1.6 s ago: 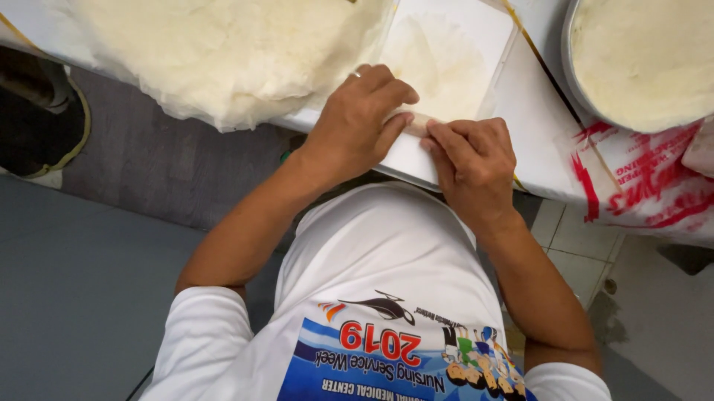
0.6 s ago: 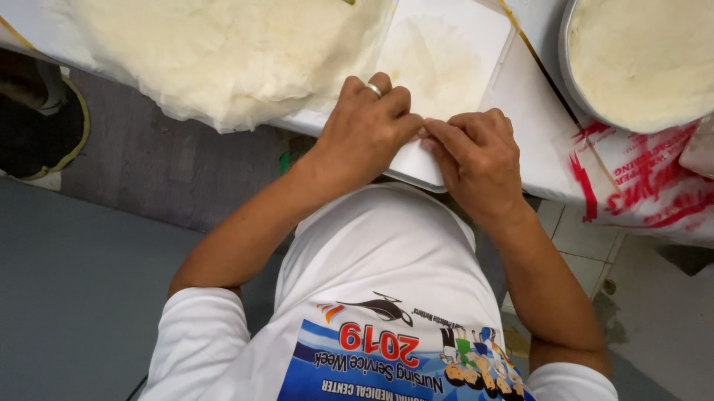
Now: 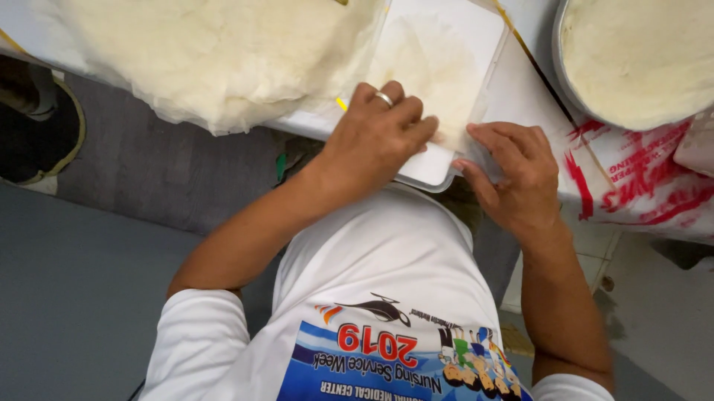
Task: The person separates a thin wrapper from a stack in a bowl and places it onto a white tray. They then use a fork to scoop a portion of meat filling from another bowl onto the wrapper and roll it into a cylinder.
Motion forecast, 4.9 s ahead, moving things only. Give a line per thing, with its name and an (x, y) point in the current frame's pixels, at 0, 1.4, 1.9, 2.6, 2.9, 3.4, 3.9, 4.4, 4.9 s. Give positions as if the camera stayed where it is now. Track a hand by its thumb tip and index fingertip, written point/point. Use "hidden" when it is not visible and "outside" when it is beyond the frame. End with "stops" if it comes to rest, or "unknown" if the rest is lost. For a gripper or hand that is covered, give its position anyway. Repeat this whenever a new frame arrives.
thin spring roll wrapper with filling: (426, 85) (423, 80) (424, 82) (419, 80) (418, 77) (409, 75) (413, 75) stops
left hand: (423, 141)/(427, 127) (423, 123)/(420, 137) (424, 124)/(418, 138) (419, 122)/(413, 138) (419, 120)/(414, 137) (421, 127)/(414, 135) (426, 132)/(432, 123) (426, 128)/(424, 137) (429, 130)/(427, 130)
right hand: (458, 157)/(473, 125) (454, 137)/(488, 84) (465, 122)/(488, 105) (449, 135)/(476, 108) (447, 133)/(482, 96) (422, 142)/(447, 104) (430, 155)/(441, 130) (442, 105)/(446, 89) (441, 106)/(443, 80)

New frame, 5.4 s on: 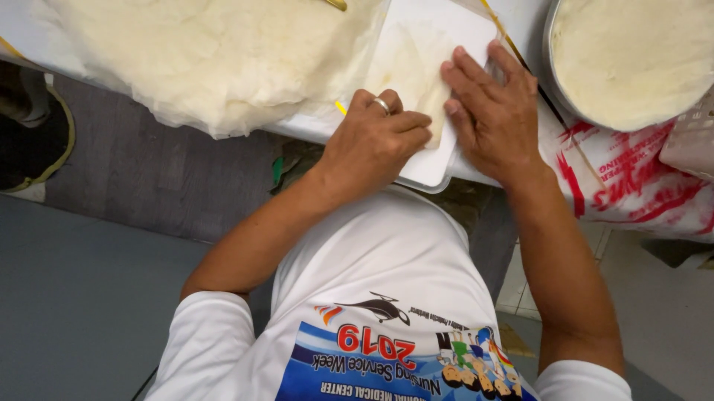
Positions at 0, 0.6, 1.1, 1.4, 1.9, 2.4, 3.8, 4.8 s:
left hand: (418, 124)/(410, 142) (412, 126)/(415, 139) (427, 132)/(424, 138) (425, 137)/(427, 136) (400, 142)/(427, 113) (370, 117)/(362, 125) (381, 121)/(383, 130) (407, 144)/(415, 140)
right hand: (450, 99)/(447, 67) (454, 105)/(453, 73) (444, 130)/(445, 116) (432, 136)/(435, 130) (425, 137)/(421, 129) (409, 139)/(402, 118) (409, 144)/(400, 122) (422, 97)/(428, 103)

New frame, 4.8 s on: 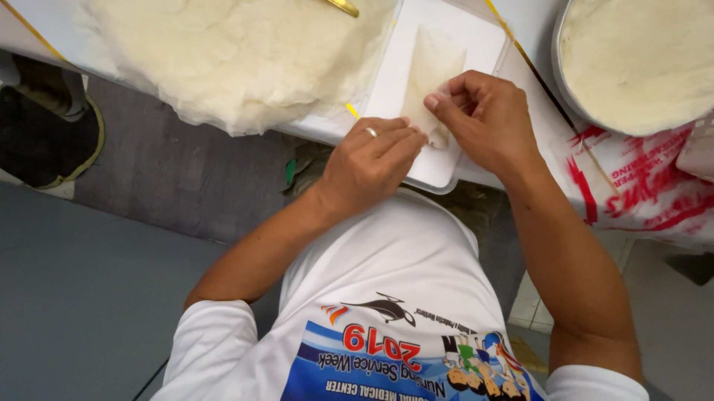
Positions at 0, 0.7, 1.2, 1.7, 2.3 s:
left hand: (416, 143)/(423, 139) (416, 153)/(423, 143) (418, 156)/(424, 143) (411, 151)/(423, 121) (424, 167)/(432, 126)
right hand: (431, 100)/(437, 105) (433, 105)/(446, 104) (446, 99)/(466, 61) (430, 104)/(453, 66) (432, 102)/(456, 64)

